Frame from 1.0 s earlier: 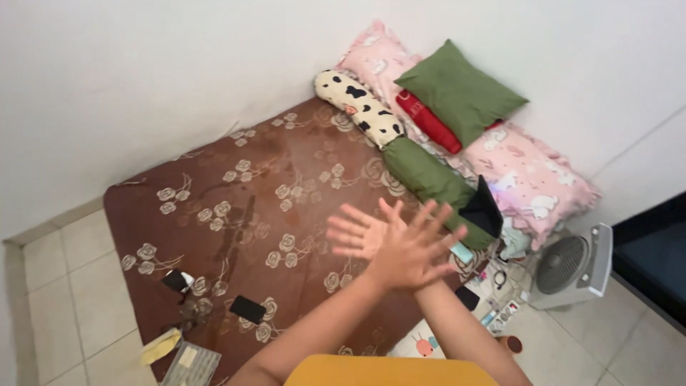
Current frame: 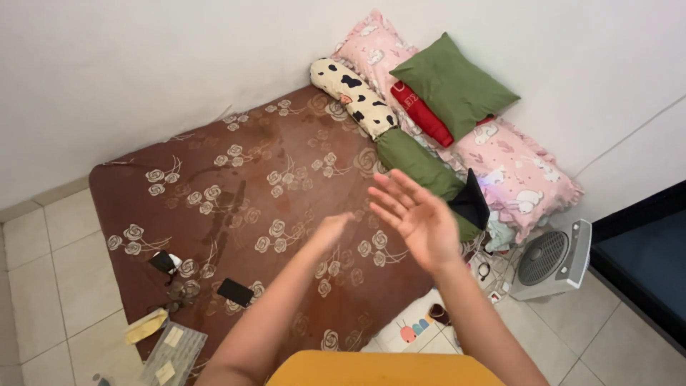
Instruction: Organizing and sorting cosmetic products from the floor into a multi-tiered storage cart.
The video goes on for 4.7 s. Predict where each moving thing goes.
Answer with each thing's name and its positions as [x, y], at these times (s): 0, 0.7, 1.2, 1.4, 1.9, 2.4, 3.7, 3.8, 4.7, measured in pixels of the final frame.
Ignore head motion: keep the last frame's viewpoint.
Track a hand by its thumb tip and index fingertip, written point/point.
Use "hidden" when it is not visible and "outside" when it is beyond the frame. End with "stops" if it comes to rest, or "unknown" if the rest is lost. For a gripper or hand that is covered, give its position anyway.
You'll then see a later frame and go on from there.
left hand: [354, 213]/[356, 214] [378, 217]/[370, 184] [306, 205]/[324, 203] [269, 188]/[307, 180] outside outside [208, 255]/[162, 220] [237, 244]/[198, 205] [439, 314]/[432, 267]
right hand: [418, 189]/[385, 174] [357, 202]/[331, 201] [302, 246]/[298, 206] [313, 259]/[300, 231] [284, 240]/[280, 205] [133, 304]/[136, 247] [226, 247]/[248, 200] [247, 238]/[273, 193] [461, 314]/[511, 284]

